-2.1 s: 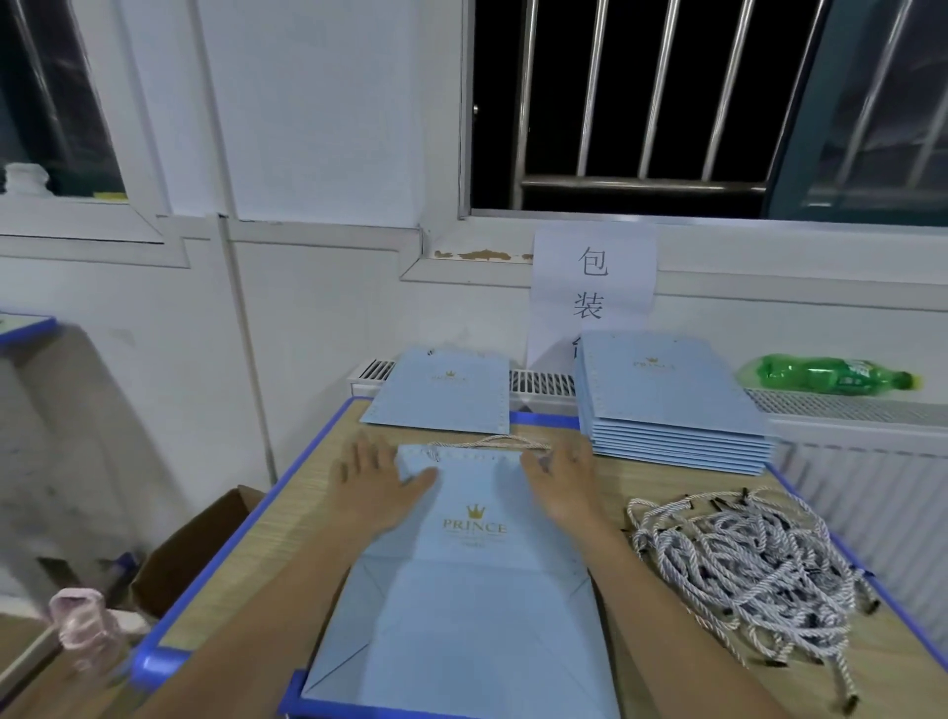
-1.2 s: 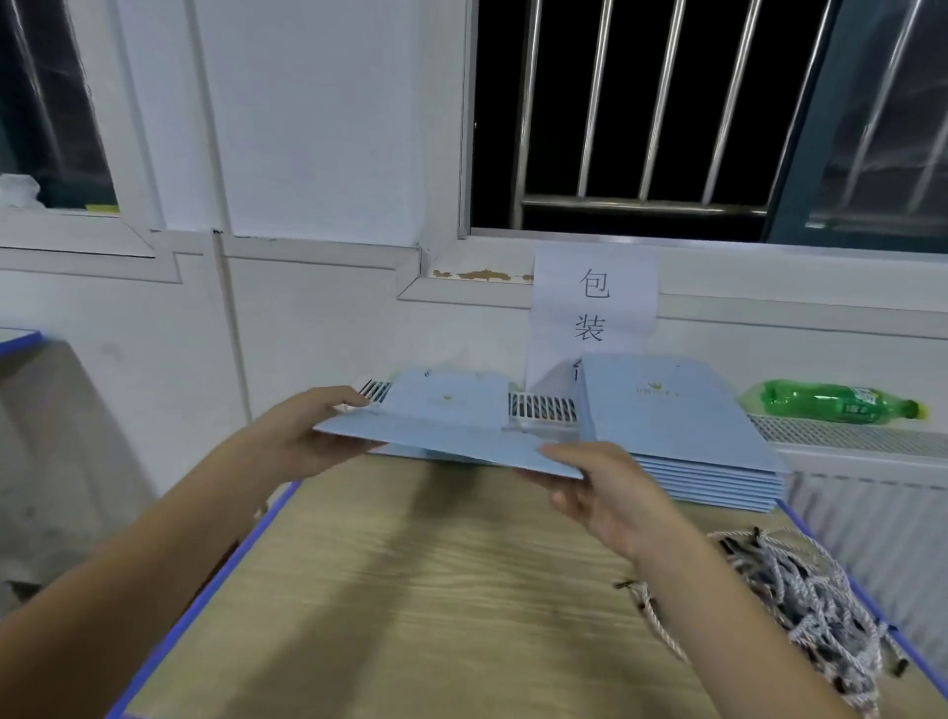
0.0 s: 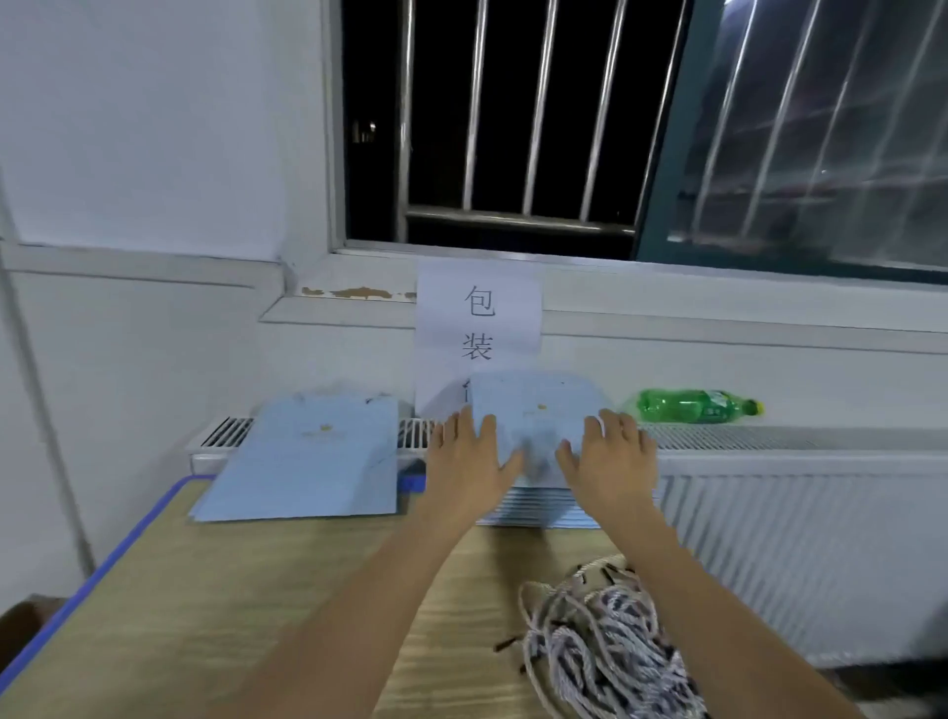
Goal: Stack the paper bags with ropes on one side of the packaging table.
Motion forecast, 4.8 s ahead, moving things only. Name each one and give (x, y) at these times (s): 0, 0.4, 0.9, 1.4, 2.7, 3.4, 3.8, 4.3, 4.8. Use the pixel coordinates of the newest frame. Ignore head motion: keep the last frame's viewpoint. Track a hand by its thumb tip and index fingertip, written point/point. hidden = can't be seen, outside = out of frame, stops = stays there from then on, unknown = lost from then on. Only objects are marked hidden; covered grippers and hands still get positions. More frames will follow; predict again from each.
light blue paper bag: (542, 427) (559, 430) (409, 550) outside (395, 676) (380, 681) outside outside outside
white twisted rope with black tips: hidden hidden hidden hidden (418, 575) (397, 569) (413, 607) (454, 597) (447, 589)
left hand: (524, 442)/(486, 413) (528, 451)/(502, 431) (286, 474)/(245, 449) (282, 594)/(258, 592) (254, 676)/(239, 689) (277, 560)/(261, 579) (279, 617)/(296, 621) (298, 584)/(255, 619) (290, 594)/(315, 586)
right hand: (572, 450)/(599, 458) (623, 456)/(641, 482) (547, 519)/(549, 497) (536, 569)/(555, 601) (340, 495)/(331, 492) (364, 452)/(359, 446) (344, 496)/(329, 497) (325, 572)/(312, 573) (321, 570)/(294, 561)

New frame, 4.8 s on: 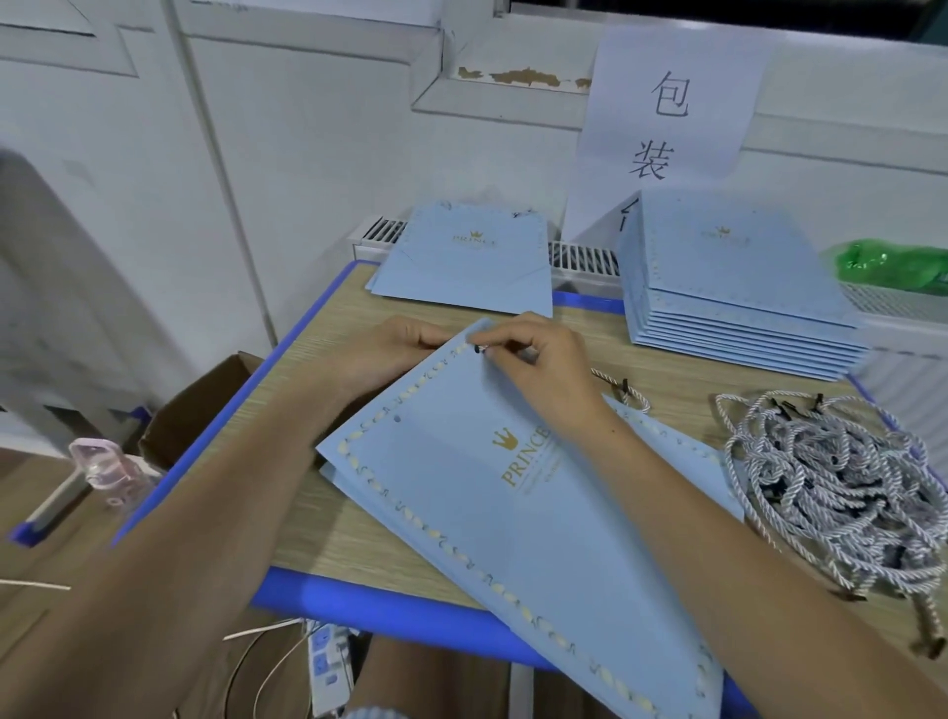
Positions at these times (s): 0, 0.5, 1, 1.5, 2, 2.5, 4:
light blue paper bag: (548, 497) (548, 493) (556, 483) (531, 420) (538, 413) (534, 408) (569, 408)
white twisted rope with black tips: (615, 385) (616, 385) (624, 384) (579, 336) (507, 343) (503, 342) (489, 328)
left hand: (468, 359)/(491, 356) (438, 357)/(440, 366) (479, 350)/(465, 373) (441, 315)/(418, 339) (432, 352)/(387, 374) (424, 383)/(382, 394) (420, 358)/(448, 351)
right hand: (491, 347)/(469, 334) (491, 349)/(481, 343) (507, 318)/(502, 327) (612, 348)/(640, 364) (508, 364)/(522, 357) (498, 419)/(490, 403) (444, 363)/(456, 373)

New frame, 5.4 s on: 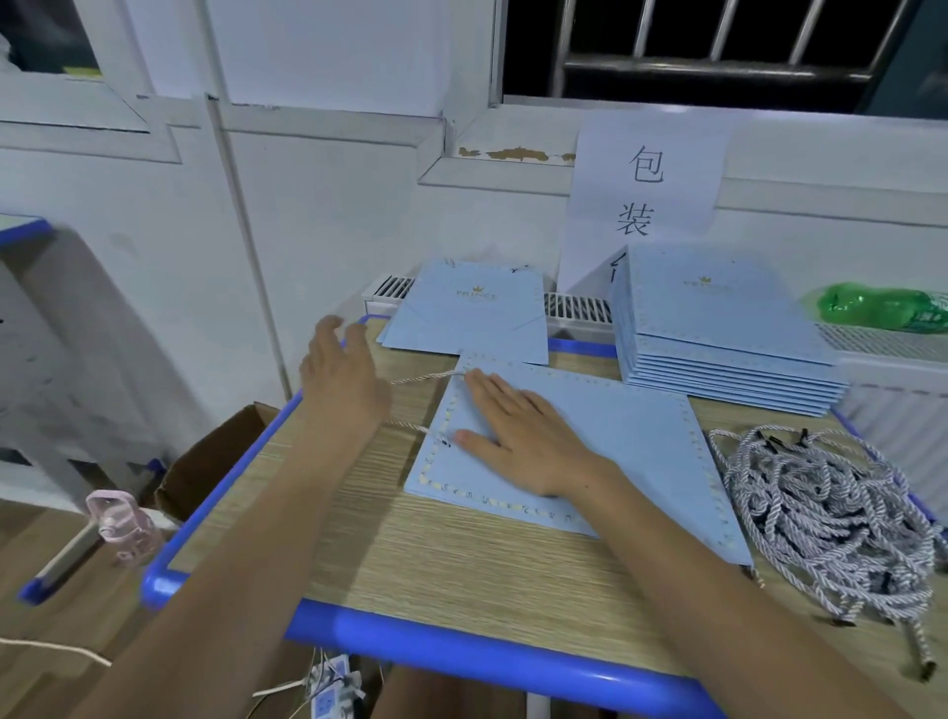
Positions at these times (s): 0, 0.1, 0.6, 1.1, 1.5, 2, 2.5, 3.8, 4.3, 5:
light blue paper bag: (578, 452) (576, 450) (572, 448) (575, 438) (547, 374) (562, 515) (541, 515) (561, 493) (561, 496) (553, 494)
white twisted rope with black tips: (397, 385) (437, 403) (361, 398) (377, 417) (324, 230) (486, 353) (445, 362) (413, 386) stops
white twisted rope with black tips: hidden hidden hidden hidden hidden hidden hidden (568, 416) (545, 481) (596, 423)
left hand: (370, 379)/(364, 336) (419, 376)/(421, 336) (467, 426)/(461, 372) (431, 484)/(459, 454) (473, 165)/(449, 184) (489, 395)/(473, 403) (451, 401)/(426, 382) (449, 432)/(443, 415) (433, 401)/(430, 428) (441, 406)/(431, 428)
right hand: (458, 428)/(466, 369) (465, 417)/(468, 363) (463, 423)/(464, 374) (525, 466)/(564, 484) (617, 177)/(642, 228) (616, 426)/(602, 426) (672, 398)/(706, 419) (623, 390)/(618, 388) (536, 510)/(515, 495) (466, 403)/(457, 404)

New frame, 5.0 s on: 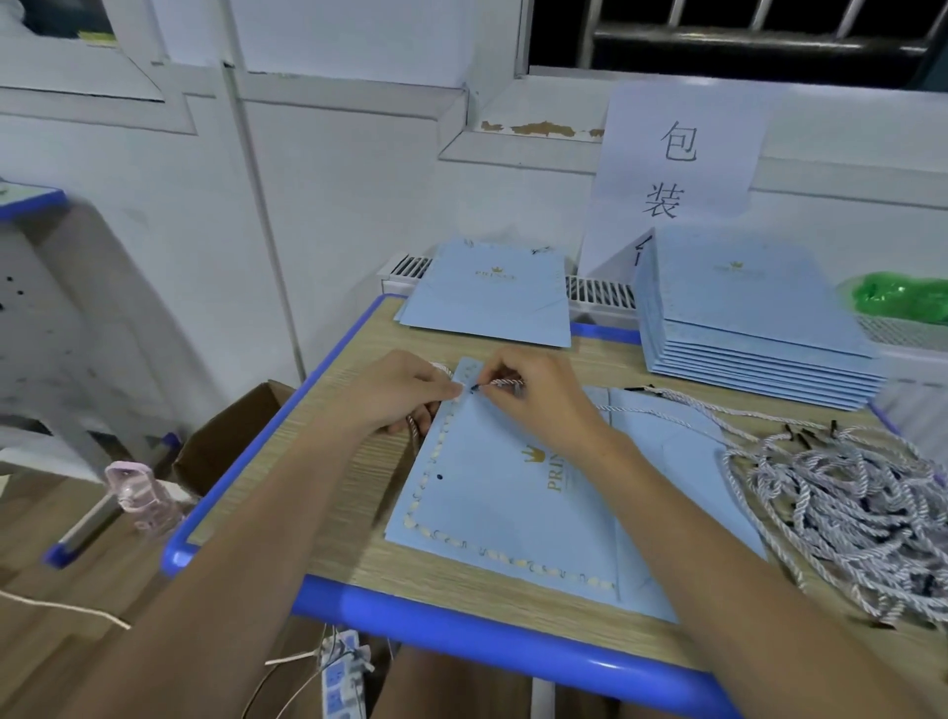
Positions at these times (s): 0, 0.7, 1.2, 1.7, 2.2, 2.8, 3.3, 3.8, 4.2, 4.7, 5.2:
light blue paper bag: (575, 482) (576, 481) (577, 481) (578, 482) (578, 486) (578, 483) (572, 473) (566, 447) stops
white twisted rope with black tips: (438, 368) hidden hidden hidden hidden hidden hidden (390, 368) stops
white twisted rope with black tips: (622, 411) (620, 411) (627, 414) (629, 416) (629, 417) (629, 417) (552, 379) (555, 351) (559, 375) (549, 377) (565, 395)
left hand: (461, 388)/(450, 410) (455, 376)/(456, 390) (469, 385)/(475, 387) (469, 377)/(467, 383) (464, 377)/(449, 391) (465, 373)/(475, 401) (455, 368)/(449, 398) (437, 369)/(405, 385) (432, 370)/(411, 418) (449, 439)/(418, 462) (446, 438)/(413, 457)
right hand: (487, 386)/(477, 386) (484, 380)/(471, 381) (490, 373)/(478, 372) (491, 373)/(482, 371) (488, 375)/(485, 381) (489, 374)/(491, 385) (532, 383)/(550, 382) (554, 325)/(546, 352) (519, 405)/(541, 372) (542, 393)/(548, 360) (567, 388)/(564, 362)

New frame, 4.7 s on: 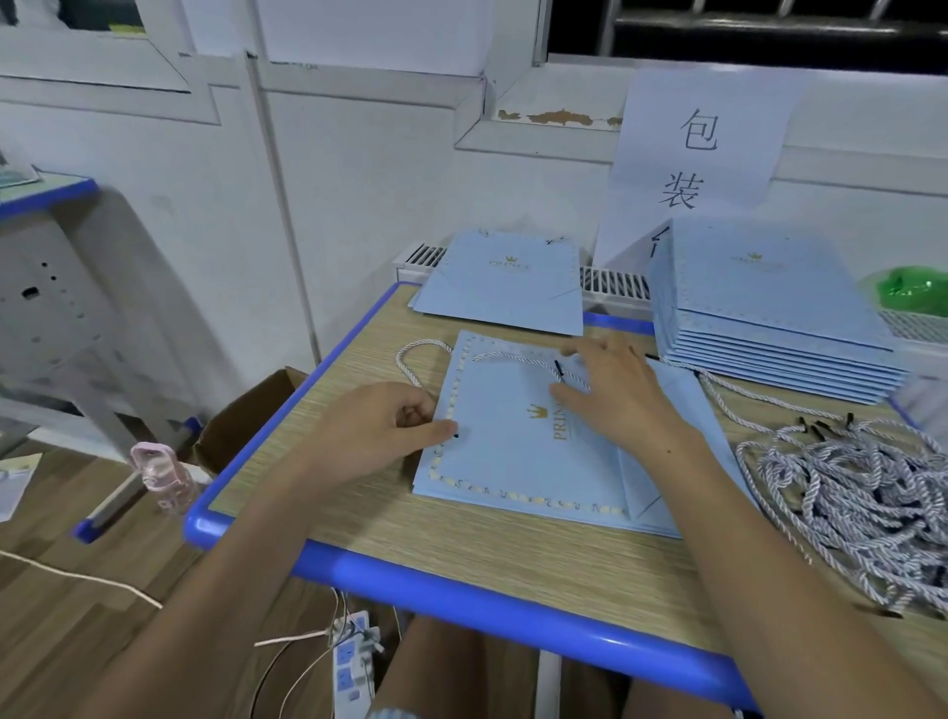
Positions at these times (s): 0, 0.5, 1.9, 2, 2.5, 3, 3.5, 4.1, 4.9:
light blue paper bag: (581, 434) (579, 435) (586, 433) (586, 434) (587, 435) (594, 434) (600, 438) (567, 418) (569, 537)
white twisted rope with black tips: (403, 354) (403, 354) (403, 354) (403, 354) (403, 354) (403, 354) (403, 354) (434, 322) (548, 351)
white twisted rope with black tips: (560, 363) (575, 382) (512, 363) (515, 363) (515, 364) (494, 367) (480, 369) (436, 349) (551, 326)
left hand: (459, 420)/(428, 442) (456, 419)/(423, 437) (459, 409)/(465, 407) (453, 410)/(462, 413) (445, 392)/(439, 421) (452, 390)/(444, 433) (494, 440)/(475, 436) (434, 354)/(456, 356) (509, 319)/(539, 318)
right hand: (552, 379)/(559, 347) (577, 375)/(575, 350) (464, 412)/(452, 402) (468, 414)/(448, 385) (470, 415)/(464, 409) (478, 390)/(475, 401) (488, 344)/(480, 332) (520, 399)/(510, 366) (531, 459)/(565, 443)

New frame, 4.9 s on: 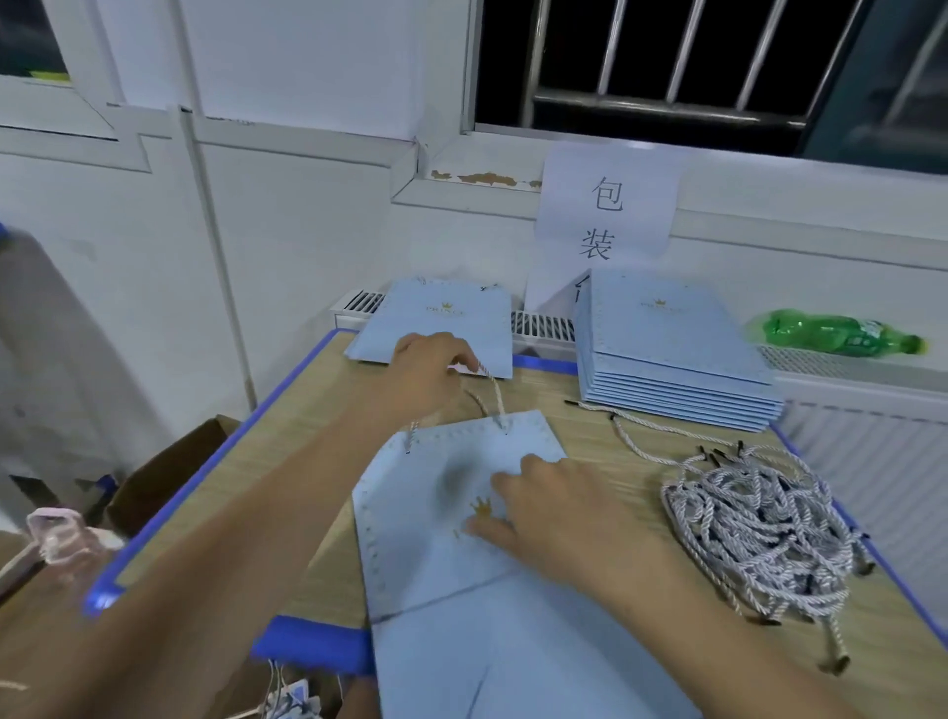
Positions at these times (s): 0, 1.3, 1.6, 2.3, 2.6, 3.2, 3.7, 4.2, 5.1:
light blue paper bag: (496, 578) (522, 429) (462, 524) (483, 543) (485, 534) (448, 367) (453, 215) (443, 320) (452, 314)
white twisted rope with black tips: (474, 397) hidden (412, 374) (453, 381) (435, 378) (461, 236) (454, 252) (450, 262) (473, 261)
white twisted rope with black tips: (481, 371) hidden (396, 376) (441, 383) (422, 383) hidden hidden hidden hidden
left hand: (441, 365)/(470, 363) (491, 249)/(502, 258) (516, 464)/(492, 406) (466, 433)/(451, 372) (402, 429)/(334, 436) (351, 310)/(349, 297) (356, 231)/(382, 223) (421, 359)/(383, 317) (644, 361)/(601, 346)

